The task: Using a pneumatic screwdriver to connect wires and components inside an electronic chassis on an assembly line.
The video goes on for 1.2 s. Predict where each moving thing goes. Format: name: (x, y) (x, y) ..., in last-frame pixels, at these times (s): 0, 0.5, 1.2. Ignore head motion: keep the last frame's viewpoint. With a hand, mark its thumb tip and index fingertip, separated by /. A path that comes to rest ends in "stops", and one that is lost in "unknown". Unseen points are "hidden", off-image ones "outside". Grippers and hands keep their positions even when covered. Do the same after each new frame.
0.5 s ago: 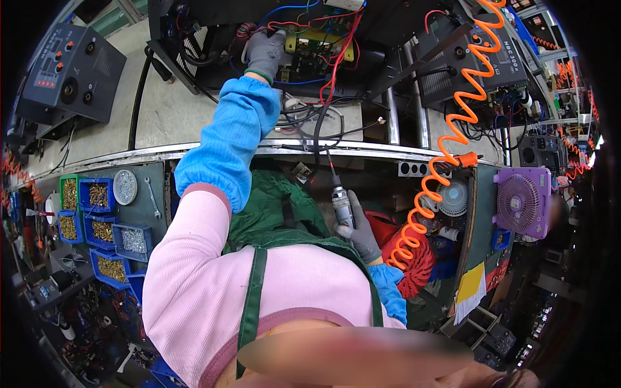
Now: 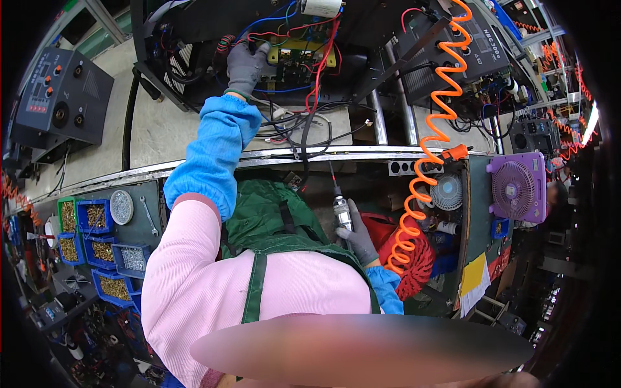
silver pneumatic screwdriver: (342, 212) (382, 198) hidden
left hand: (265, 42)/(254, 37) (261, 45)/(255, 43) (221, 60)/(216, 58)
right hand: (339, 232)/(351, 199) (384, 212)/(392, 206) (359, 161)/(360, 159)

